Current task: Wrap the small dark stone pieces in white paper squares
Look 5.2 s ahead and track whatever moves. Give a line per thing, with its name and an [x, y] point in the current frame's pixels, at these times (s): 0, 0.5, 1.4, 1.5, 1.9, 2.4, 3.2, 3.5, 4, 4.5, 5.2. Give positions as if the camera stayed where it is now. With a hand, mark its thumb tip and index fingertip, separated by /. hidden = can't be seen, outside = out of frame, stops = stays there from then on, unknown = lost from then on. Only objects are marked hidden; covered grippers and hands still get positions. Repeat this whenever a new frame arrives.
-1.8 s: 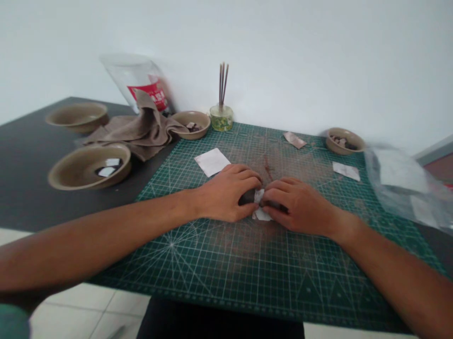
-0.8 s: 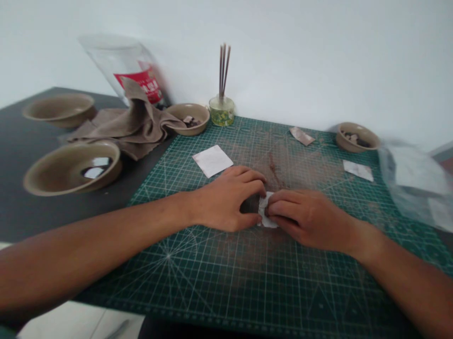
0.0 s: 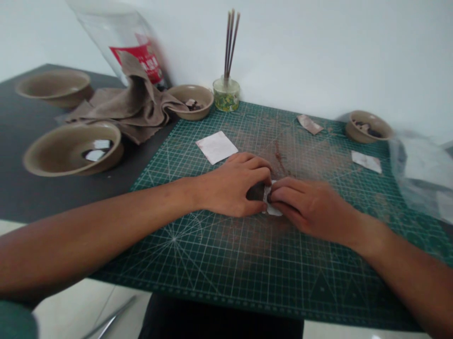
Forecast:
small dark stone piece: [270, 199] [280, 190] [272, 192] [281, 187] [281, 197] [272, 198] [270, 186] [267, 201] [272, 187] [280, 206] [284, 198]
right hand: [279, 203]/[275, 204] [283, 198]/[278, 199] [281, 197]/[276, 197] [284, 195]/[279, 196] [283, 205]/[278, 205] [282, 201]/[278, 202] [278, 191]/[276, 191] [275, 204]/[273, 206] [276, 195]/[275, 196] [281, 208]/[279, 211] [284, 203]/[282, 206]

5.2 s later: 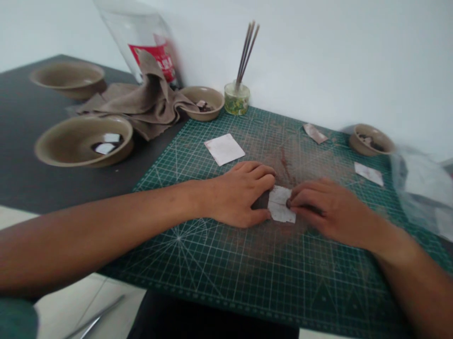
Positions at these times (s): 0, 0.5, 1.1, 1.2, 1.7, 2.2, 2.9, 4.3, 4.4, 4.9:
small dark stone piece: [289, 203] [273, 212] [281, 207] [272, 217] [275, 200] [275, 208] [284, 195] [285, 194] [281, 211] [278, 191]
right hand: [289, 209]/[286, 211] [280, 214]/[277, 217] [279, 213]/[280, 216] [278, 220]/[277, 223] [279, 207]/[279, 209] [280, 215]/[279, 217] [287, 204]/[285, 204] [286, 204]/[284, 205] [284, 212]/[281, 216] [288, 198]/[283, 199]

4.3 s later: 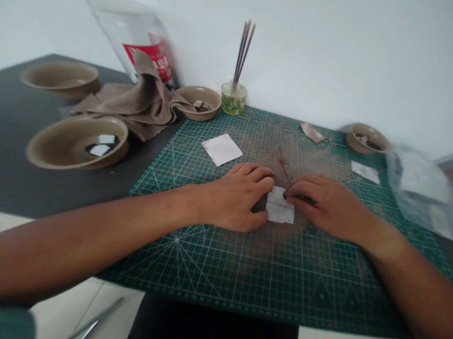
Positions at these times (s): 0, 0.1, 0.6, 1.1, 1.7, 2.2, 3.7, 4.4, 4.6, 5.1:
small dark stone piece: [285, 195] [281, 211] [278, 192] [288, 208] [284, 191] [285, 216] [274, 203] [274, 202] [290, 205] [274, 198]
right hand: [286, 204]/[284, 206] [284, 213]/[281, 216] [288, 199]/[283, 199] [288, 212]/[285, 216] [289, 202]/[287, 202] [287, 217]/[284, 220] [285, 208]/[280, 208] [285, 207]/[282, 209] [289, 209]/[285, 210] [286, 205]/[281, 206]

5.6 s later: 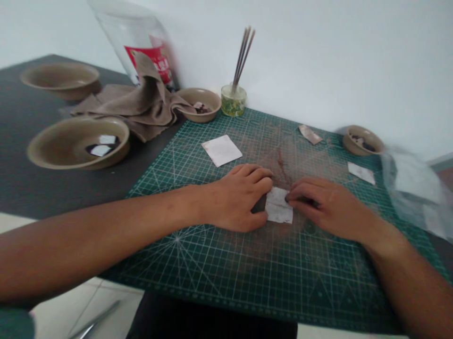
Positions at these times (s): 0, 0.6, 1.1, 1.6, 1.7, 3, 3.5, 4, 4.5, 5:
small dark stone piece: [287, 199] [279, 193] [281, 210] [276, 197] [281, 204] [273, 211] [281, 197] [270, 205] [285, 199] [273, 210]
right hand: [286, 204]/[284, 206] [286, 203]/[282, 203] [284, 212]/[280, 215] [283, 207]/[278, 206] [284, 210]/[280, 211] [281, 214]/[277, 216] [283, 208]/[280, 208] [281, 210]/[277, 211] [285, 207]/[281, 207] [282, 214]/[280, 216]

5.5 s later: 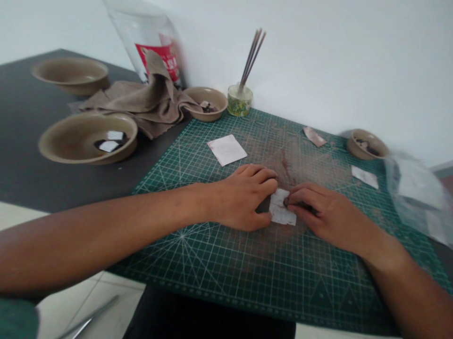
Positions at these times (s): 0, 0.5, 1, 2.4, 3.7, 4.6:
small dark stone piece: [286, 202] [283, 208] [279, 203] [282, 194] [283, 193] [278, 215]
right hand: [291, 209]/[286, 209] [287, 215]/[281, 216] [288, 210]/[285, 212] [290, 202]/[286, 204] [290, 202]/[286, 202] [285, 217]/[282, 219]

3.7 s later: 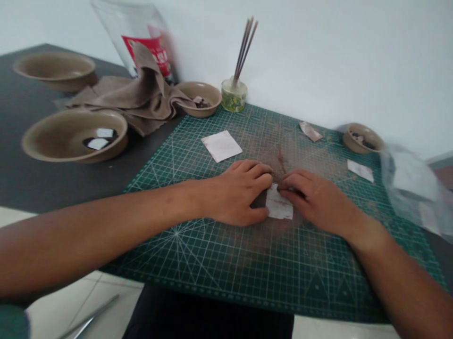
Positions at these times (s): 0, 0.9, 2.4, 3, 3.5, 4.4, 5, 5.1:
small dark stone piece: [280, 188] [274, 211] [273, 193] [279, 214] [277, 188] [280, 210] [288, 196] [281, 214]
right hand: [287, 197]/[283, 198] [282, 212]/[278, 215] [282, 200]/[280, 201] [282, 214]/[280, 217] [285, 197]/[282, 199] [286, 211]/[279, 214] [289, 203]/[285, 206] [287, 215]/[281, 219]

